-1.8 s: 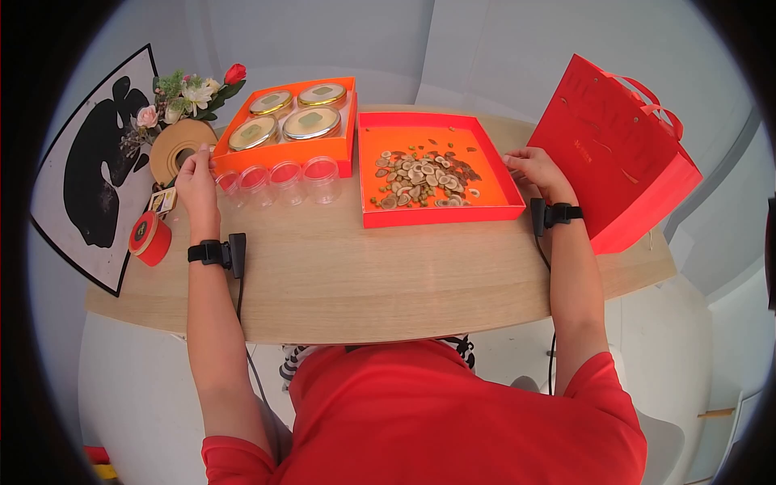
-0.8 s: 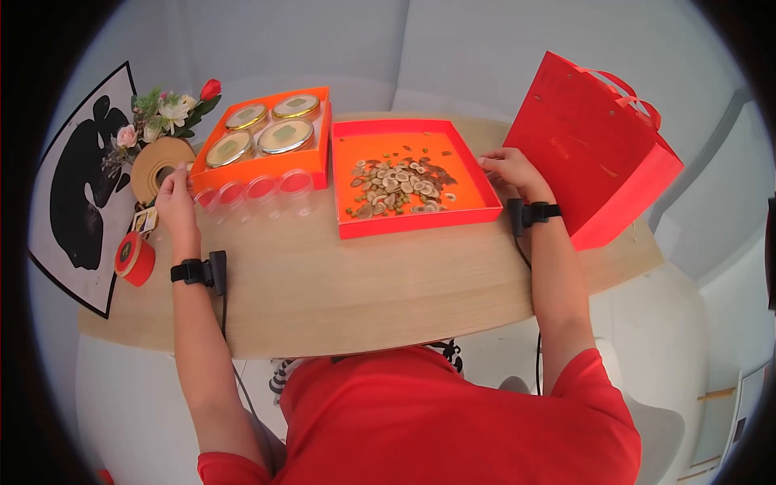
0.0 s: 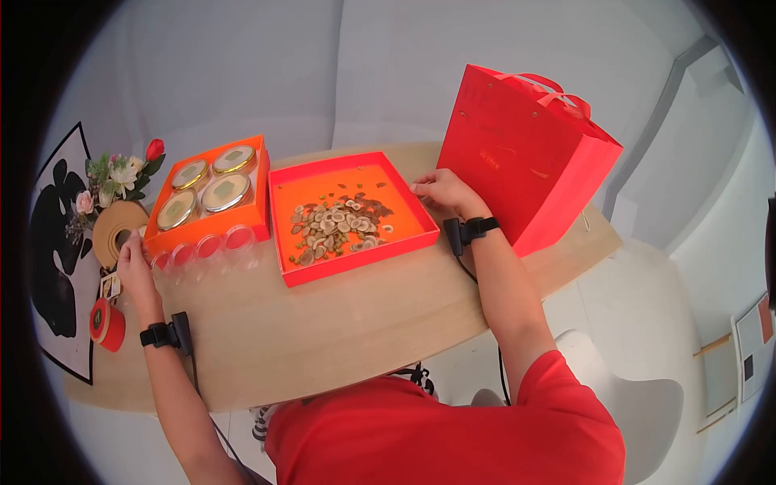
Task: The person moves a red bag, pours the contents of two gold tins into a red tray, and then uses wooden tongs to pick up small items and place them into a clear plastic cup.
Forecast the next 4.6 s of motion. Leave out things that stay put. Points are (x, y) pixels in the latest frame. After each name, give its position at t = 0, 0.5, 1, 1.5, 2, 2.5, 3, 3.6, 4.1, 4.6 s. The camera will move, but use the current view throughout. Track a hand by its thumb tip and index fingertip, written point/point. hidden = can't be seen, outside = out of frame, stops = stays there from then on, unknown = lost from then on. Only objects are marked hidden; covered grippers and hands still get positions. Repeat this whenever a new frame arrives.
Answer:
left hand: (134, 232)/(143, 240) (134, 232)/(143, 241) (135, 231)/(144, 239) (137, 229)/(147, 240) (137, 229)/(147, 239) (138, 229)/(148, 240) (140, 232)/(147, 233) (223, 235)/(211, 225) (225, 246)/(217, 235) (225, 243)/(218, 237)
right hand: (410, 186)/(413, 188) (411, 186)/(412, 189) (412, 186)/(414, 188) (413, 185)/(413, 187) (414, 184)/(413, 188) (415, 185)/(414, 188) (412, 182)/(414, 183) (357, 166)/(360, 163) (315, 195)/(321, 190) (287, 174)/(290, 175)

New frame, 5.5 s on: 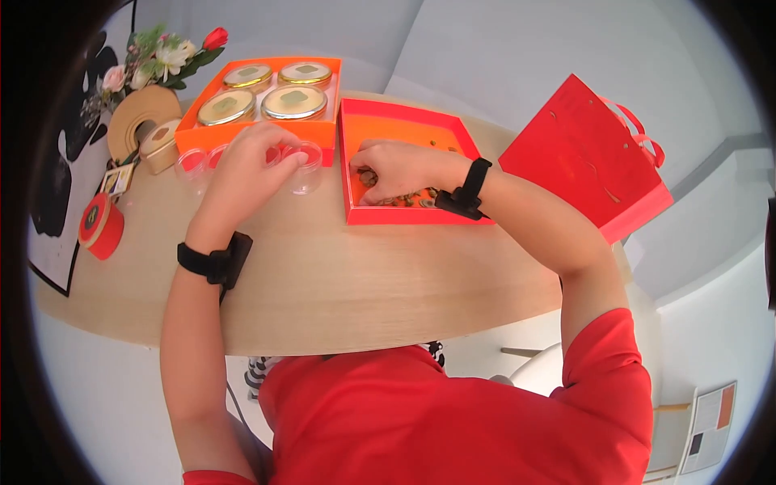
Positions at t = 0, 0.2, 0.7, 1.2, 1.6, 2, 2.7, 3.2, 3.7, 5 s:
pile of dried slices and buds: (400, 194) (409, 190) (403, 194) (406, 177) (406, 178) (404, 176) (404, 173) (404, 173) (397, 180) (392, 178)
right hand: (364, 200)/(363, 177) (384, 190)/(383, 173) (379, 194)/(370, 171) (439, 162)/(446, 160) (409, 197)/(425, 185) (406, 178)/(415, 148) (431, 141)/(434, 147) (396, 142)/(410, 145) (385, 180)/(384, 165) (354, 158)/(362, 130)

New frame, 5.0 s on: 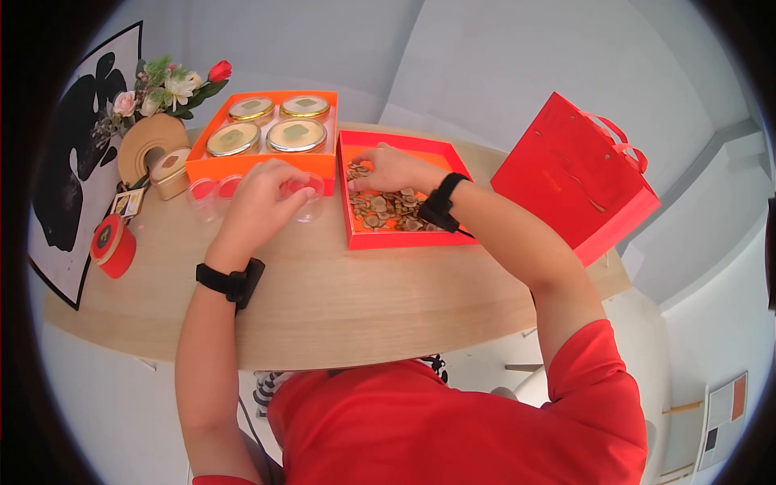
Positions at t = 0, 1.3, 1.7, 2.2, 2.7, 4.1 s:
pile of dried slices and buds: (389, 205) (406, 214) (411, 222) (403, 206) (400, 203) (387, 194)
right hand: (354, 187)/(360, 160) (394, 205)/(396, 195) (370, 228)/(361, 207) (413, 204)/(416, 208) (411, 215)/(415, 227) (378, 220)/(374, 225)

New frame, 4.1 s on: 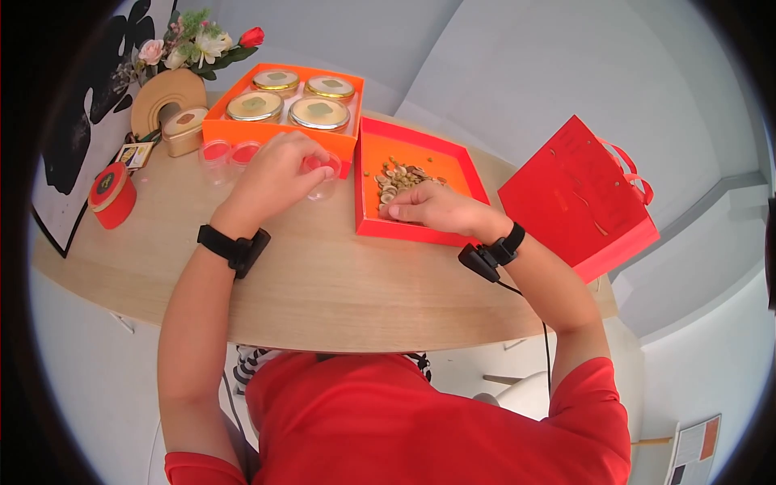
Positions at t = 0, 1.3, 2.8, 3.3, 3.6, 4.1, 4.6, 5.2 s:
clear plastic cup: (321, 176) (321, 176) (321, 176) (322, 174) (321, 179) (324, 197) stops
pile of dried slices and buds: (404, 186) (410, 189) (414, 207) (408, 182) (415, 196) (410, 199) (414, 210) (414, 200)
left hand: (323, 169)/(320, 158) (321, 169)/(318, 157) (321, 172)/(321, 158) (319, 183)/(321, 167) (315, 183)/(314, 175) (325, 203)/(321, 195) (329, 202)/(335, 179) (333, 196)/(336, 177)
right hand: (391, 209)/(385, 214) (432, 147)/(437, 153) (397, 197)/(398, 192) (398, 212)/(384, 216) (413, 153)/(408, 154) (373, 155)/(371, 153) (384, 198)/(383, 194) (432, 187)/(435, 191)

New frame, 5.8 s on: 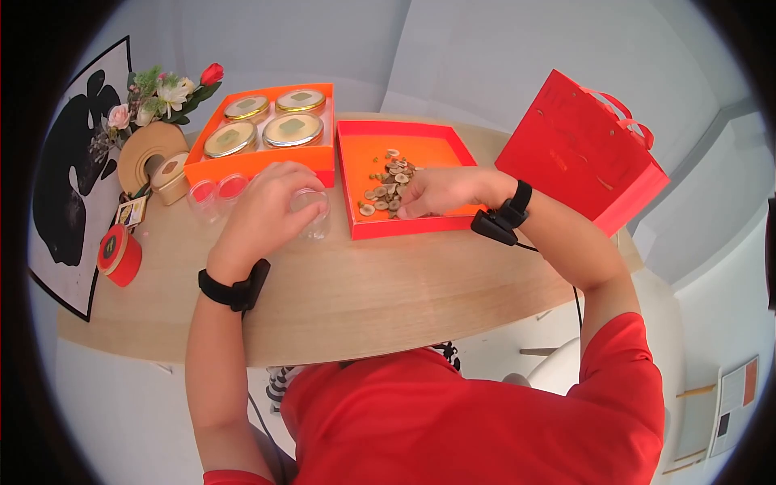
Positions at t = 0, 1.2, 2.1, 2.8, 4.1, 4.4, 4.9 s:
left hand: (314, 207)/(312, 190) (312, 207)/(313, 192) (312, 204)/(310, 191) (325, 208)/(321, 195) (326, 222)/(327, 175) (325, 230)/(321, 171) (322, 247)/(317, 191)
right hand: (404, 211)/(417, 223) (412, 180)/(414, 193) (364, 188)/(368, 204) (413, 168)/(413, 179) (411, 169)/(410, 162) (433, 169)/(436, 164) (450, 172)/(447, 172)

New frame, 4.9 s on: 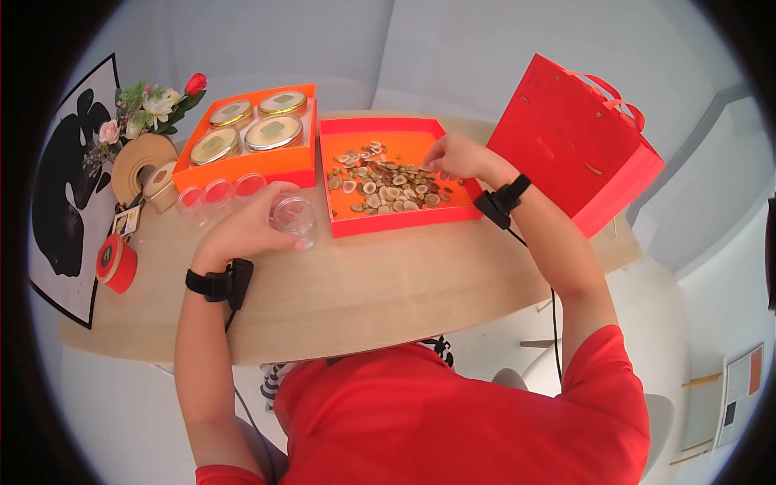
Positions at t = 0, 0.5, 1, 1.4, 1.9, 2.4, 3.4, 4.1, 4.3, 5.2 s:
left hand: (300, 246)/(296, 191) (293, 250)/(293, 203) (296, 257)/(298, 211) stops
right hand: (432, 164)/(429, 164) (456, 170)/(454, 169) (455, 178)/(454, 176) (454, 179)/(451, 177) (417, 178)/(421, 176) (415, 183)/(420, 177) (418, 182)/(418, 177) stops

